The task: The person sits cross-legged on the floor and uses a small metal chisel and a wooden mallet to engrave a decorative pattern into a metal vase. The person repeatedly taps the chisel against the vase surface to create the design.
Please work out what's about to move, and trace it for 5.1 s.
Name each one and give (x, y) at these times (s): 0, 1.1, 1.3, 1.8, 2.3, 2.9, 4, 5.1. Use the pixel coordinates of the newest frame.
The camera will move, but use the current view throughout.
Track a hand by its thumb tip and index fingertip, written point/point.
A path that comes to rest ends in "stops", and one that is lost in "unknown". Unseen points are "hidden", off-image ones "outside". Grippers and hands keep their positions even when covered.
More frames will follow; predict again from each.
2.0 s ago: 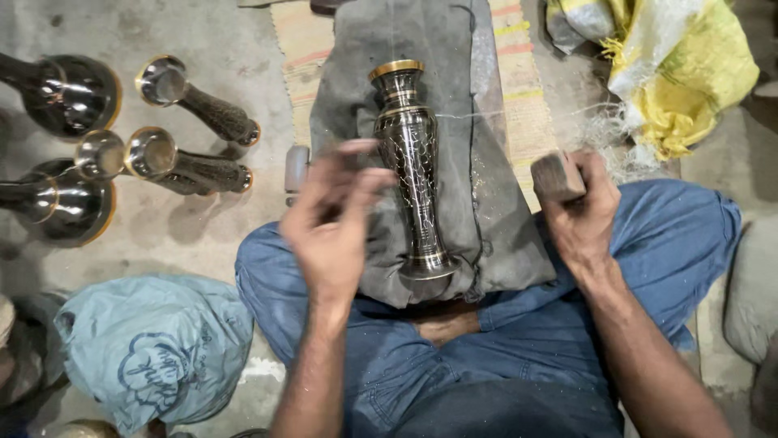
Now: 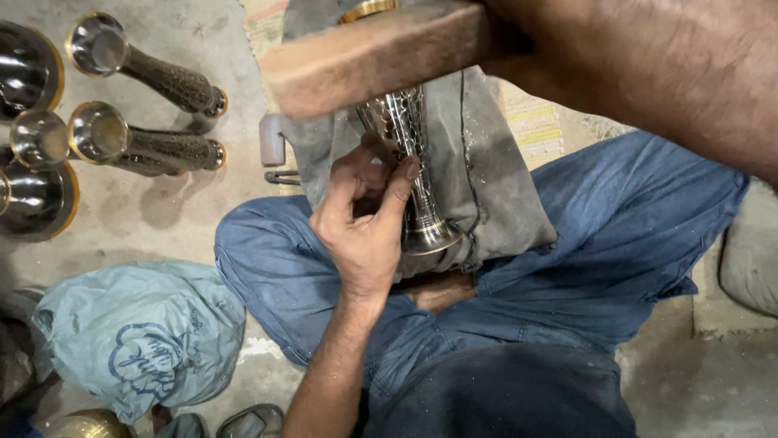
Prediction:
wooden block mallet: hidden (531, 110) (544, 122) (582, 124) (462, 250) (534, 83) (520, 103) (543, 105)
small metal chisel: (387, 156) (454, 147) (470, 153) (469, 173) (350, 159) (438, 141) (436, 169) (433, 164)
left hand: (411, 170)/(381, 172) (463, 168)/(457, 124) (471, 174)/(472, 133) (453, 192)/(477, 151) (369, 162)/(353, 134) (451, 163)/(435, 125) (453, 178)/(435, 155) (435, 186)/(426, 149)

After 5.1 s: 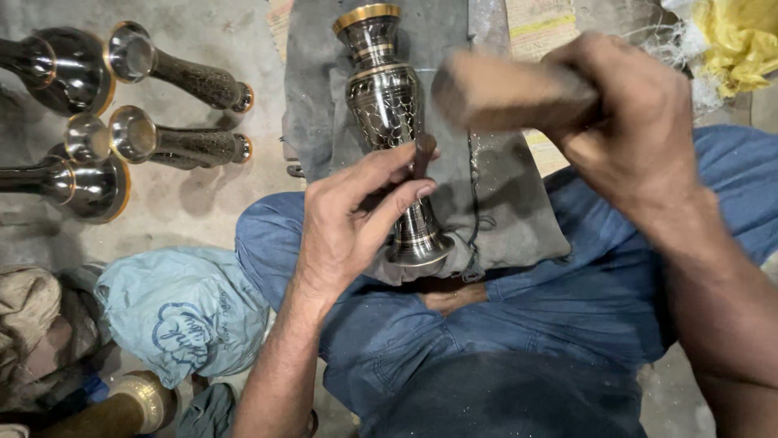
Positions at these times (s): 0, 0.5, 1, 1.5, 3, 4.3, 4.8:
wooden block mallet: (550, 96) (511, 102) (462, 101) (597, 130) (389, 64) (521, 163) (546, 189)
small metal chisel: (417, 164) (391, 173) (362, 187) (425, 179) (356, 173) hidden hidden
left hand: (419, 189)/(410, 148) (410, 186)/(388, 157) (385, 187)/(362, 177) (423, 199)/(428, 153) (379, 187)/(356, 172) (408, 227)/(374, 219) (390, 223)/(373, 206)
right hand: (526, 88)/(551, 70) (520, 114)/(539, 68) (478, 104)/(483, 66) (570, 144)/(591, 127) (464, 78)/(470, 42) (484, 157)/(511, 155) (525, 163)/(533, 146)

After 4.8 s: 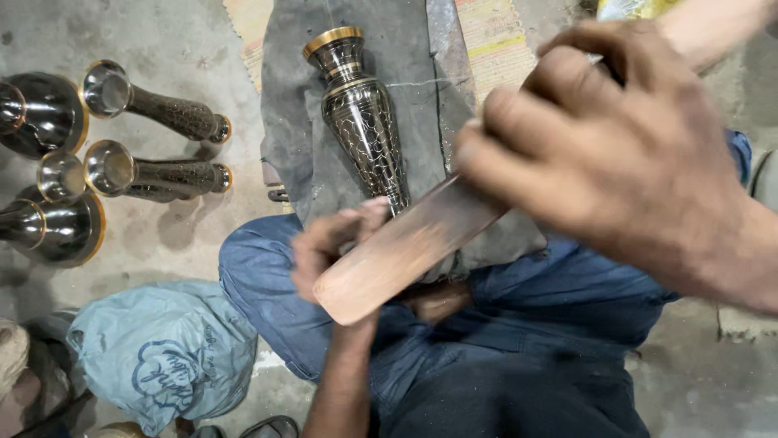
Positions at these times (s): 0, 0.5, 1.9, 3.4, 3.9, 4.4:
wooden block mallet: (511, 170) (507, 125) (381, 94) (518, 137) (564, 174) (499, 137)
small metal chisel: hidden (402, 160) (351, 191) (390, 173) (426, 197) (392, 193)
left hand: (374, 225)/(356, 210) (405, 187)/(402, 145) (361, 192)/(342, 177) (394, 198)/(392, 157) (411, 214)/(429, 177) (384, 204)/(386, 169)
right hand: (490, 149)/(494, 132) (494, 135)/(505, 98) (430, 63)/(417, 50) (503, 126)/(520, 110) (537, 143)/(580, 108) (507, 129)/(521, 111)

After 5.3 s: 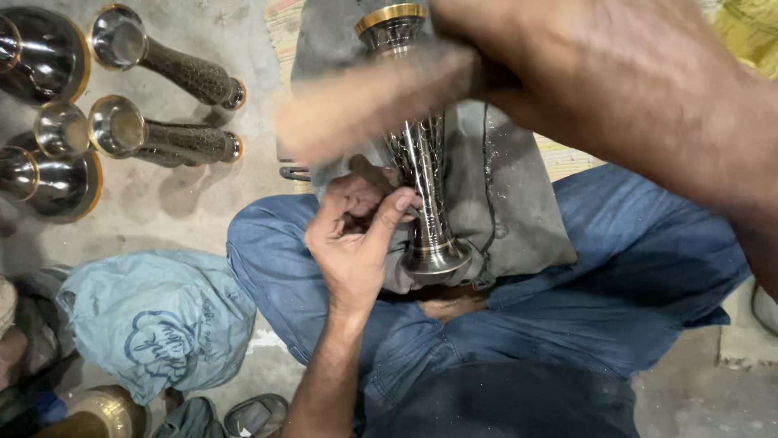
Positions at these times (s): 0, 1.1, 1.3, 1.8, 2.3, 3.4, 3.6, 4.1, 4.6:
wooden block mallet: (444, 75) (492, 267) (565, 178) (572, 93) (567, 104) (578, 165) (566, 190) (548, 109) (448, 77)
small metal chisel: (382, 185) (387, 173) (407, 177) (414, 182) (436, 166) (508, 190) (500, 207) (399, 181) (364, 194)
left hand: (402, 197)/(387, 177) (406, 185)/(382, 150) (430, 187)/(407, 157) (436, 186)/(406, 178) (459, 174)/(440, 132) (494, 209)/(518, 173) (487, 220)/(506, 189) (415, 192)/(390, 165) (385, 193)/(361, 181)
right hand: (481, 83)/(480, 46) (495, 286)/(487, 240) (566, 199)/(572, 153) (571, 99)/(585, 55) (590, 123)/(614, 86) (562, 156)/(580, 141) (540, 155)/(571, 159) (548, 99)/(567, 83) (434, 125)/(448, 25)

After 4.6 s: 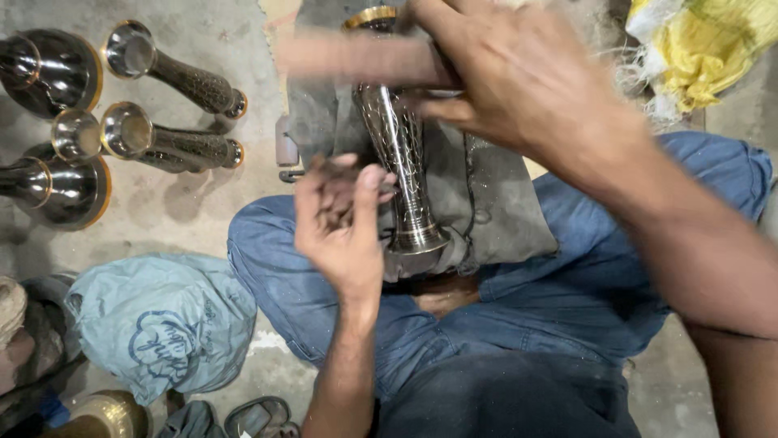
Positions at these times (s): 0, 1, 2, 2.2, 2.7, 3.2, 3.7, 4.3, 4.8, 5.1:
wooden block mallet: (419, 63) (612, 167) (506, 104) (477, 74) (414, 100) (449, 51) (539, 111) (568, 183) (616, 225) (491, 257)
small metal chisel: (350, 175) (447, 194) (377, 165) (364, 173) (375, 180) (391, 167) (428, 153) (457, 186) (458, 223) (369, 188)
left hand: (369, 173)/(347, 163) (429, 206)/(459, 180) (390, 175)/(380, 147) (382, 178)/(362, 164) (387, 179)/(366, 172) (407, 179)/(384, 171) (432, 173)/(426, 134) (445, 208)/(461, 173) (413, 219)/(458, 202) (381, 196)/(380, 164)
right hand: (409, 108)/(416, 17) (549, 118)/(585, 111) (510, 122)/(520, 87) (485, 76)/(481, 45) (447, 64)/(433, 42) (472, 92)/(484, 40) (540, 126)/(560, 101) (544, 145)/(573, 143) (555, 152)/(584, 150) (477, 233)/(488, 212)

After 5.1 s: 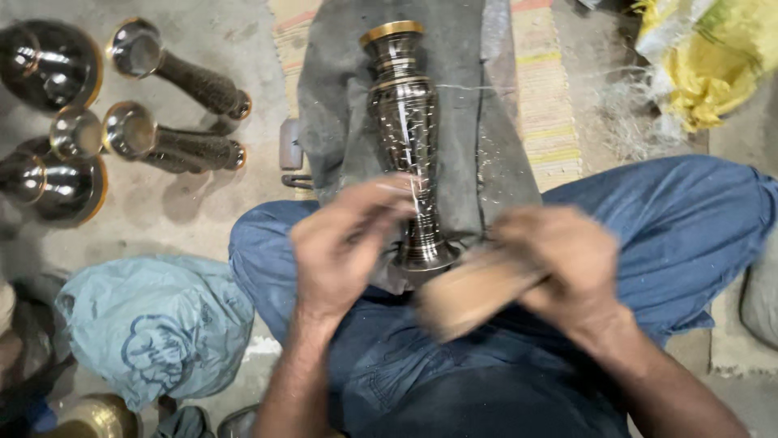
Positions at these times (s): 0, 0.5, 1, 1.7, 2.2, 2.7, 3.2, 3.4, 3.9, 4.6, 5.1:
wooden block mallet: (504, 277) (474, 273) (533, 144) (559, 127) (561, 151) (568, 170) (550, 135) (540, 86) (485, 74) (435, 74) (475, 95)
small metal chisel: (387, 207) (375, 179) (426, 169) (469, 165) (488, 186) (486, 200) (414, 161) (415, 159) (399, 165) (382, 182) (396, 185)
left hand: (398, 215)/(400, 183) (395, 191)/(377, 161) (441, 186)/(420, 152) (475, 193)/(466, 148) (482, 211)/(491, 172) (471, 217)/(489, 186) (423, 188)/(411, 143) (422, 190)/(415, 146) (410, 187)/(394, 159) (404, 191)/(376, 180) (410, 192)/(388, 177)
right hand: (490, 252)/(503, 232) (482, 280)/(465, 240) (550, 162)/(553, 121) (540, 145)/(560, 123) (541, 162)/(561, 155) (544, 151)/(566, 150) (543, 130)/(553, 113) (537, 98)/(560, 72) (491, 93)/(499, 43) (461, 84)/(449, 52) (502, 101)/(510, 62)

